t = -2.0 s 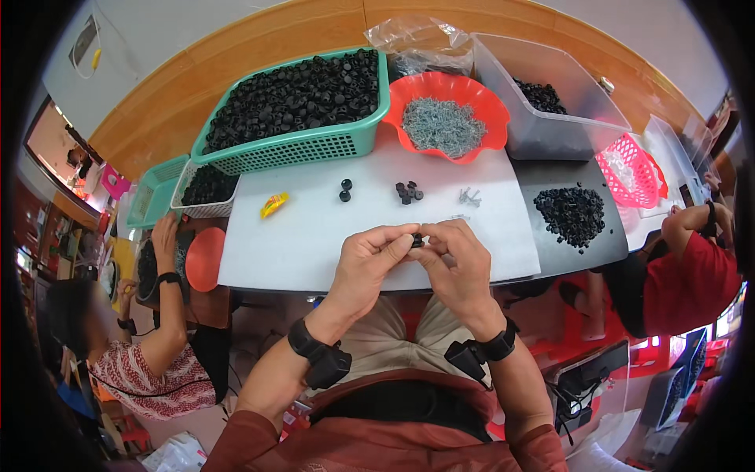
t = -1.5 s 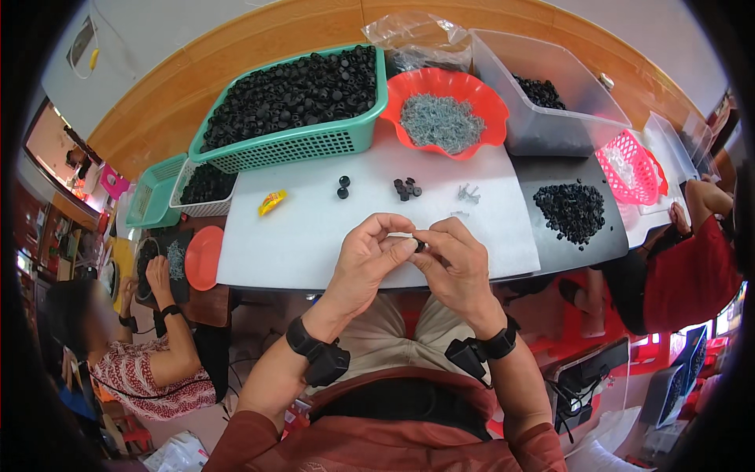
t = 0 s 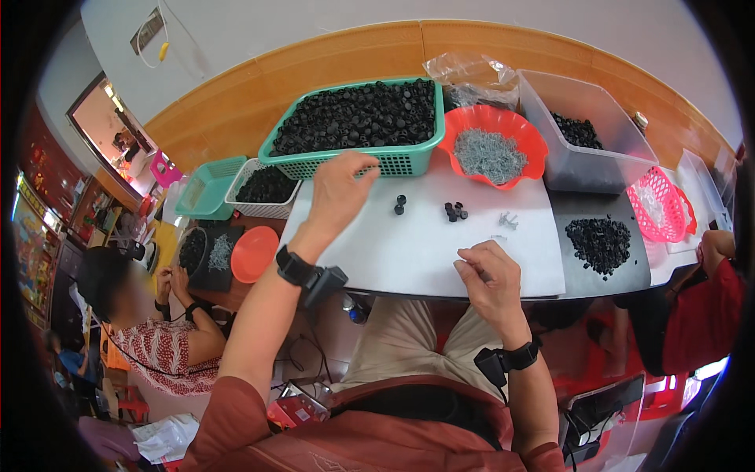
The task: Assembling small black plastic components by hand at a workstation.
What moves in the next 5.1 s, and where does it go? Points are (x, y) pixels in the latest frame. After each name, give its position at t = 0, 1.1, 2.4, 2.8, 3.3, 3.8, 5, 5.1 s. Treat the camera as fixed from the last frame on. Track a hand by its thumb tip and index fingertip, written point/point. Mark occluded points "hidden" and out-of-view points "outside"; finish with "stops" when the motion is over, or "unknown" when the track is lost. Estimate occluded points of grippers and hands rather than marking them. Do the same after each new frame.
small grey pin: (499, 238) (499, 238) (499, 237) (499, 239) (483, 251) (486, 247) hidden hidden
left hand: (374, 172)/(372, 160) (459, 224)/(467, 207) (472, 253)/(477, 243) (472, 256)/(474, 245) (475, 258)/(480, 245) (476, 254)/(479, 246) (487, 236)/(485, 226) (487, 237)/(485, 226)
right hand: (460, 265)/(461, 254) (462, 263)/(463, 253) (508, 243)/(507, 231) (511, 242)/(512, 234) (496, 255)/(497, 245) (496, 250)/(496, 247) (514, 239)/(512, 239) (514, 239)/(512, 239)

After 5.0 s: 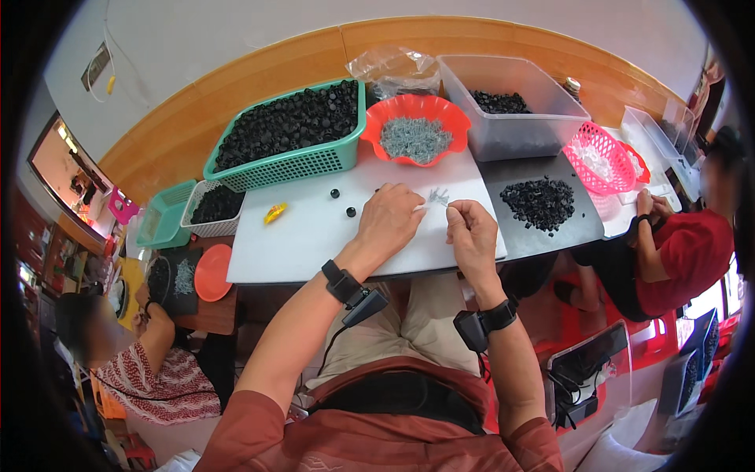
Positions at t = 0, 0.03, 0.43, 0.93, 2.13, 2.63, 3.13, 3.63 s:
small black plastic insert: hidden hidden (399, 231) (398, 231) (413, 228) (413, 231) (420, 240) (422, 243)
small grey pin: hidden hidden (394, 236) hidden hidden (420, 233) hidden hidden
left hand: (421, 212)/(418, 204) (421, 213)/(418, 204) (387, 227)/(387, 216) (399, 238)/(401, 226) (402, 232)/(409, 224) (399, 233)/(409, 223) (410, 241)/(418, 231) (408, 241)/(415, 240)
right hand: (448, 210)/(446, 211) (448, 210)/(446, 211) (449, 207)/(446, 208) (444, 211)/(443, 211) (417, 228)/(420, 224) (426, 240)/(429, 233) (429, 246)/(428, 237) (422, 255)/(424, 232)

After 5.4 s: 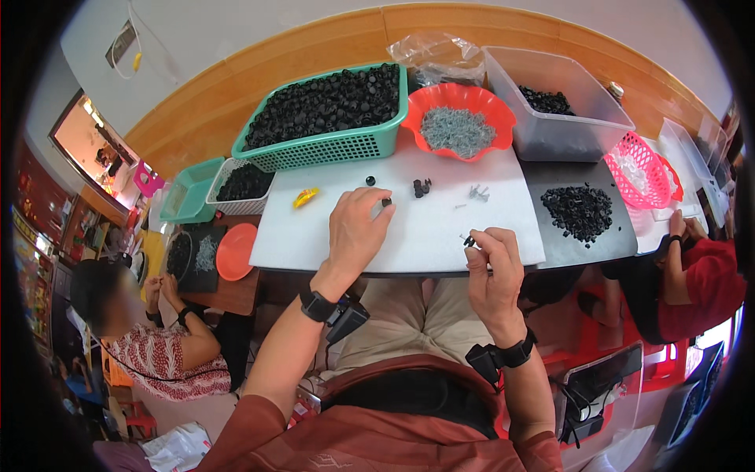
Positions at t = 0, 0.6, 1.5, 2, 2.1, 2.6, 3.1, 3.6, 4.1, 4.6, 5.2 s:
round black plastic cap: (386, 202) (397, 213) (404, 225) (405, 229) (407, 230) (409, 226) (410, 230) (412, 231) (413, 232) stops
small black plastic insert: (470, 242) (465, 243) (461, 246) (459, 248) (459, 249) (448, 243) (427, 236) (421, 235) (420, 237) (422, 239) hidden
small grey pin: (477, 247) (472, 247) (467, 251) (465, 253) (464, 252) (453, 246) (436, 241) (431, 241) (431, 243) hidden hidden
left hand: (390, 208)/(384, 193) (392, 218)/(394, 204) (400, 231)/(405, 222) (405, 239)/(408, 225) (405, 240)/(409, 226) (401, 227)/(410, 221) (397, 227)/(408, 221) (400, 231)/(411, 222) (403, 233)/(413, 225) (406, 234)/(414, 228) (409, 235)/(415, 232)

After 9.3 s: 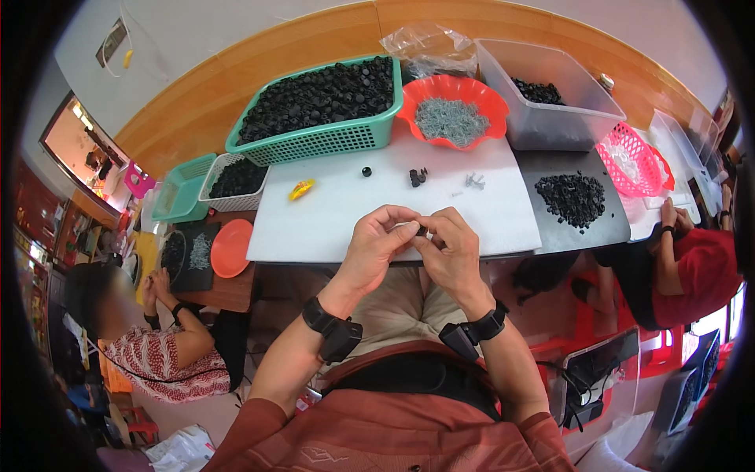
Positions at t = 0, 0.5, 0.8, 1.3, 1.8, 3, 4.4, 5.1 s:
small black plastic insert: hidden hidden hidden hidden hidden (415, 185) (423, 219) (425, 222)
small grey pin: (455, 194) (455, 194) (455, 194) (455, 194) (455, 194) hidden (430, 220) hidden
left hand: (412, 226)/(415, 217) (387, 187)/(380, 178) (342, 112)/(336, 107) (352, 129)/(351, 120) (401, 186)/(406, 168) (415, 190)/(419, 180) (420, 227)/(419, 215) (421, 230)/(419, 217)
right hand: (416, 237)/(418, 219) (416, 238)/(421, 217) (418, 237)/(420, 223) (418, 237)/(419, 223) (418, 237)/(420, 225) (450, 215)/(450, 199) (434, 224)/(431, 218) (434, 226)/(432, 222)

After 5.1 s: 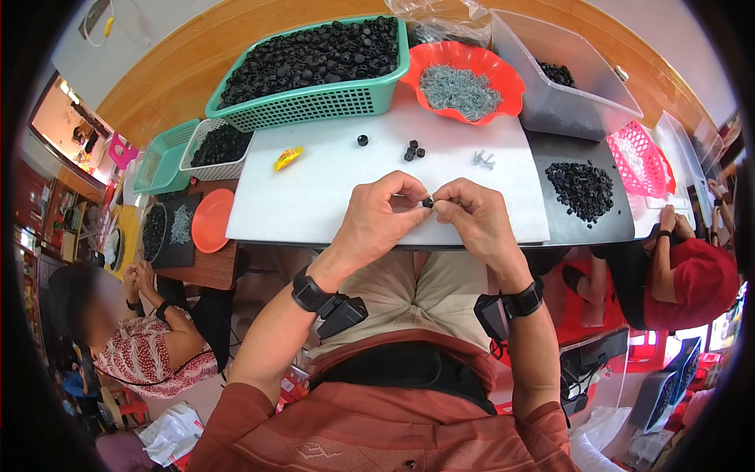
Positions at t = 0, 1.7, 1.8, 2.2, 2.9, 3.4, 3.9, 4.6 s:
round black plastic cap: (362, 140) (362, 140) (362, 140) (362, 140) (362, 140) (362, 141) (364, 146) (377, 153)
small black plastic insert: (427, 202) (441, 200) (441, 200) (442, 199) (446, 197) (449, 193) (451, 193) hidden
left hand: (422, 211)/(421, 196) (427, 193)/(439, 187) (427, 193)/(439, 187) (428, 192)/(437, 186) (431, 193)/(436, 188) (360, 145)/(351, 134) (366, 151)/(364, 145) (375, 163)/(377, 152)
right hand: (437, 207)/(435, 202) (435, 211)/(439, 184) (435, 211)/(439, 185) (437, 210)/(444, 190) (442, 205)/(448, 191) stops

